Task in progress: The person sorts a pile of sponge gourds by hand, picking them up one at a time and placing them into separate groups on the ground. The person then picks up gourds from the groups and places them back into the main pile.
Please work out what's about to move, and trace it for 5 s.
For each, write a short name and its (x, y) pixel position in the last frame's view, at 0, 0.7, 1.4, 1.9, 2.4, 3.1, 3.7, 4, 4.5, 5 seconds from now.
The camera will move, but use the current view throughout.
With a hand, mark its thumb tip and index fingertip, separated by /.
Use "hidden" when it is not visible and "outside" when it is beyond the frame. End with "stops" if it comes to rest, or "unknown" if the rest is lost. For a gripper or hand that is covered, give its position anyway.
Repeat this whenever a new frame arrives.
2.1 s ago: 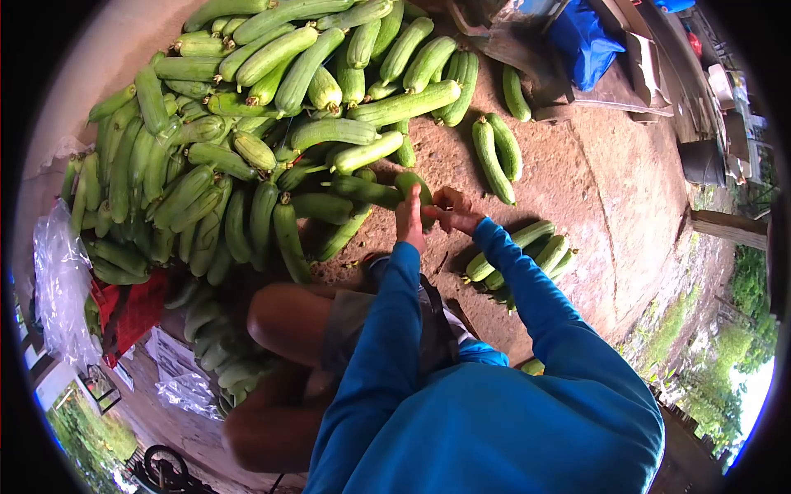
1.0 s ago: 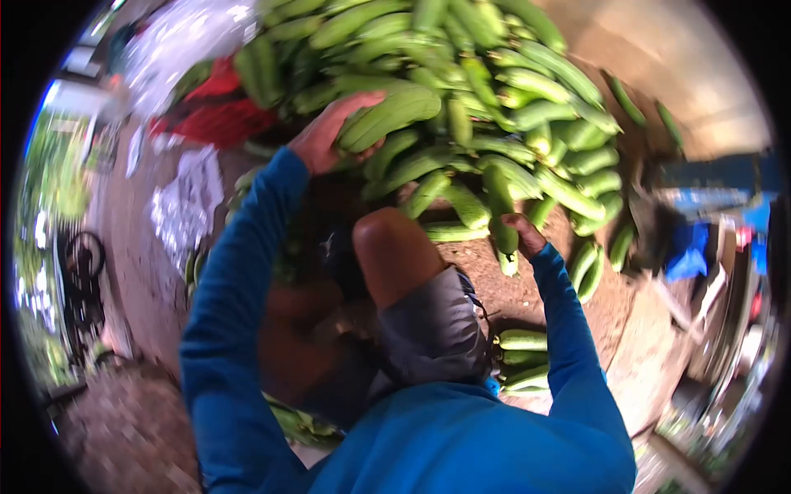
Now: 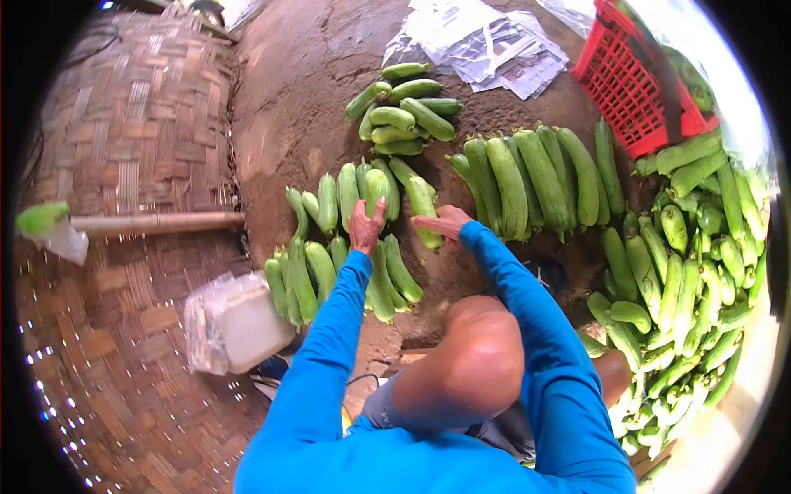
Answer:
plump light green sponge gourd: (377, 193) hidden hidden hidden hidden hidden hidden hidden (357, 193) (357, 193)
slender green sponge gourd: (423, 210) hidden hidden hidden hidden hidden hidden hidden (403, 197) (403, 197)
curved green sponge gourd: hidden hidden (621, 387) (606, 388) (558, 424) (532, 462) (536, 468) (594, 458) (625, 232) (512, 208)
short striped sponge gourd: (657, 357) (657, 357) (657, 357) (658, 358) (658, 358) (651, 357) (665, 374) (667, 354) (525, 184) (368, 149)
left hand: (385, 198)/(369, 202) (424, 204)/(417, 180) (600, 245)/(597, 237) (655, 381)/(661, 373) (663, 382)/(664, 372) (652, 363)/(662, 378) (661, 394)/(672, 376) (684, 377)/(676, 364) (532, 167)/(543, 171) (362, 130)/(377, 141)
right hand: (412, 218)/(431, 226) (429, 221)/(440, 209) (631, 398)/(638, 400) (611, 415)/(617, 418) (570, 446)/(569, 438) (543, 471)/(537, 468) (546, 476)/(542, 470) (607, 471)/(609, 455) (662, 245)/(636, 248) (517, 195)/(499, 196)

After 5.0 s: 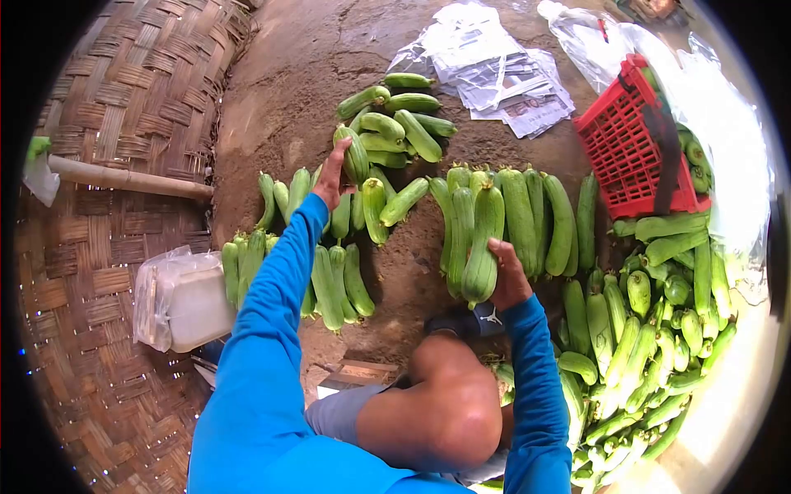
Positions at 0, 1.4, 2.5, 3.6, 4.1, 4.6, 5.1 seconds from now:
curved green sponge gourd: (482, 245) (483, 223) stops
short striped sponge gourd: (352, 154) (347, 198) (355, 198) stops
pair of sponge gourds: (631, 361) (631, 361) (631, 361) (624, 349) (627, 347) (432, 278) (370, 285)
left hand: (350, 135)/(363, 149) (348, 204)/(338, 207) (355, 210)/(331, 193) (595, 357)/(583, 355) (617, 341)/(605, 324) (422, 289)/(422, 269) (360, 287)/(347, 277)
right hand: (493, 238)/(473, 234) (384, 230)/(403, 245) (537, 361)/(535, 351) (615, 364)/(634, 362) (615, 356)/(616, 342) (437, 307)/(443, 283) (384, 302)/(375, 296)

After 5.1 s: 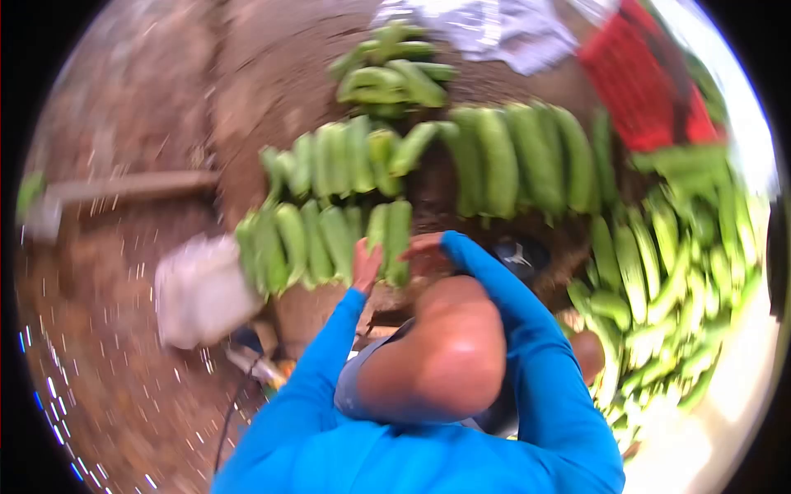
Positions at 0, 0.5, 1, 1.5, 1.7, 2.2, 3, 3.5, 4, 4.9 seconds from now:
large thick sponge gourd: (630, 272) (630, 272) (631, 266) (625, 326) (658, 363) (595, 445) (399, 463) (390, 422) (390, 433) hidden
long green sponge gourd: hidden (646, 254) (646, 254) (648, 269) (643, 272) (621, 431) hidden hidden hidden hidden
left hand: (379, 243)/(365, 235) (490, 221)/(493, 213) (642, 258)/(651, 248) (642, 269)/(656, 243) (635, 284)/(639, 260) (608, 453)/(619, 449) (634, 398)/(633, 380) (637, 378)/(636, 362) (638, 345)/(639, 324) (626, 303)/(633, 283)
right hand: (405, 255)/(396, 250) (498, 238)/(498, 243) (627, 292)/(650, 279) (628, 356)/(653, 338) (630, 382)/(646, 378) (590, 474)/(610, 442) (405, 476)/(408, 466) (395, 428)/(392, 420) (393, 449)/(386, 433) (610, 376)/(623, 376)

